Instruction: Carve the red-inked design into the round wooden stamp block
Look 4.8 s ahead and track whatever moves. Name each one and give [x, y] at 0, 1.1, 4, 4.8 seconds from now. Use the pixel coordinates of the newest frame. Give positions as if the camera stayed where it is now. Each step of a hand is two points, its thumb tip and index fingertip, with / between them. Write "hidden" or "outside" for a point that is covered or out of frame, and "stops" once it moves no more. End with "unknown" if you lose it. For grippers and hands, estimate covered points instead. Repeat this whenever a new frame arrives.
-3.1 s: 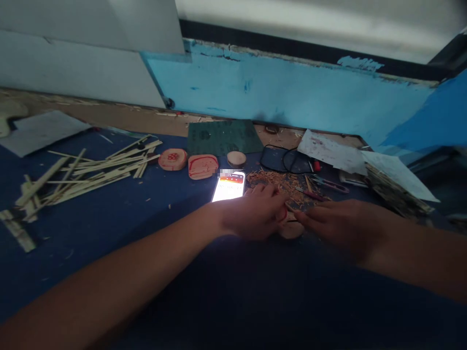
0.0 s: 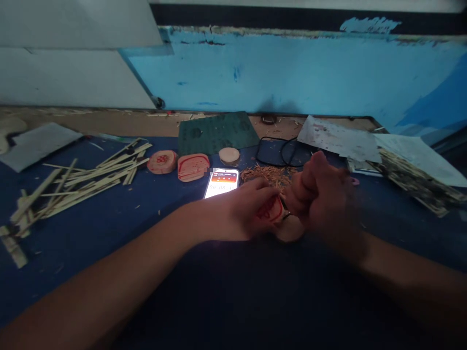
round wooden stamp block with red design: [271, 210] [273, 211] [267, 209] [269, 181]
wooden-handled carving knife: hidden hidden [324, 178] [305, 212]
left hand: [278, 227]/[282, 212] [280, 227]/[280, 212] [277, 224]/[284, 213] [290, 207]/[284, 160]
right hand: [323, 142]/[320, 198] [292, 179]/[303, 226] [310, 158]/[308, 207] [289, 199]/[285, 198]

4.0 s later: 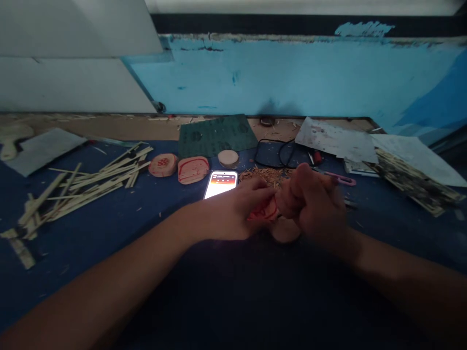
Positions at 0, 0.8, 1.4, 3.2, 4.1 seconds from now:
round wooden stamp block with red design: [264, 210] [265, 183] [268, 191] [270, 190] [282, 215]
wooden-handled carving knife: [315, 180] [298, 213] [298, 213] hidden hidden
left hand: [274, 225]/[281, 214] [286, 208]/[280, 163] [227, 169]/[217, 169] [230, 149]/[219, 164] [296, 238]/[284, 206]
right hand: [302, 161]/[302, 207] [284, 200]/[281, 199] [278, 188]/[284, 197] [279, 188]/[275, 191] [286, 228]/[299, 231]

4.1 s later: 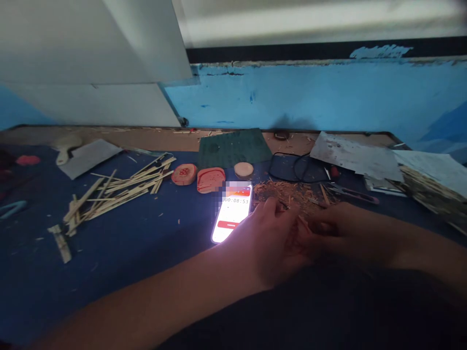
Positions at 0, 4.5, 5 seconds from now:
round wooden stamp block with red design: [298, 231] [299, 220] [293, 224]
left hand: [314, 258]/[299, 222] [309, 228]/[318, 232] [304, 245]/[309, 220]

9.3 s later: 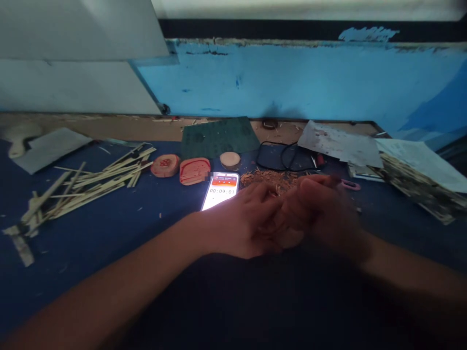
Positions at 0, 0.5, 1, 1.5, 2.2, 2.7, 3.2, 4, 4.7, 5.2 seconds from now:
round wooden stamp block with red design: hidden [276, 221] [276, 224] [277, 224] [265, 204] [272, 201] [274, 208] [277, 220] stops
wooden-handled carving knife: [321, 189] [318, 184] [316, 190] [314, 197] [337, 179] [325, 179] [335, 182] [328, 200] [336, 201] [331, 199]
right hand: [292, 181]/[318, 214] [294, 178]/[319, 207] [291, 190]/[309, 215] [285, 200]/[297, 227] [318, 160]/[346, 196] [301, 164]/[333, 198] [310, 163]/[336, 203] [300, 184]/[318, 224] [297, 191]/[323, 231] [297, 191]/[322, 228]

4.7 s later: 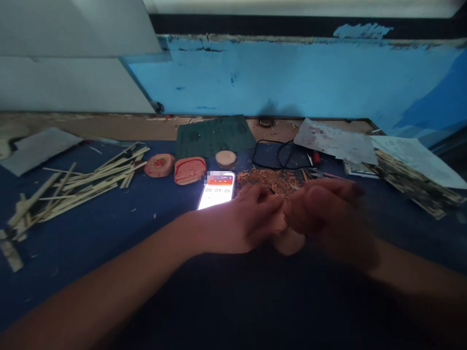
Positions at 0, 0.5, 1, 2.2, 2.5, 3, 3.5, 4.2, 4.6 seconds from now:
round wooden stamp block with red design: [274, 220] [273, 220] [269, 213] [271, 217] [272, 215] [270, 215] [268, 214] stops
wooden-handled carving knife: [328, 199] [323, 197] [322, 184] [314, 210] [327, 204] [313, 203] [299, 201] [303, 202] [303, 202]
slim wooden-handled carving gouge: hidden hidden hidden hidden hidden hidden hidden [304, 177] [322, 171]
left hand: [280, 234]/[284, 216] [280, 235]/[282, 220] [274, 231]/[287, 213] [279, 238]/[285, 218] [281, 238]/[283, 218] [280, 239]/[284, 218] [276, 240]/[286, 202] [277, 238]/[282, 198] [277, 236]/[282, 199]
right hand: [289, 190]/[316, 229] [290, 190]/[315, 227] [296, 168]/[328, 202] [286, 209]/[298, 244] [289, 198]/[305, 237] [286, 190]/[308, 231] [296, 194]/[281, 190] [301, 183]/[307, 180] [319, 155]/[326, 160]

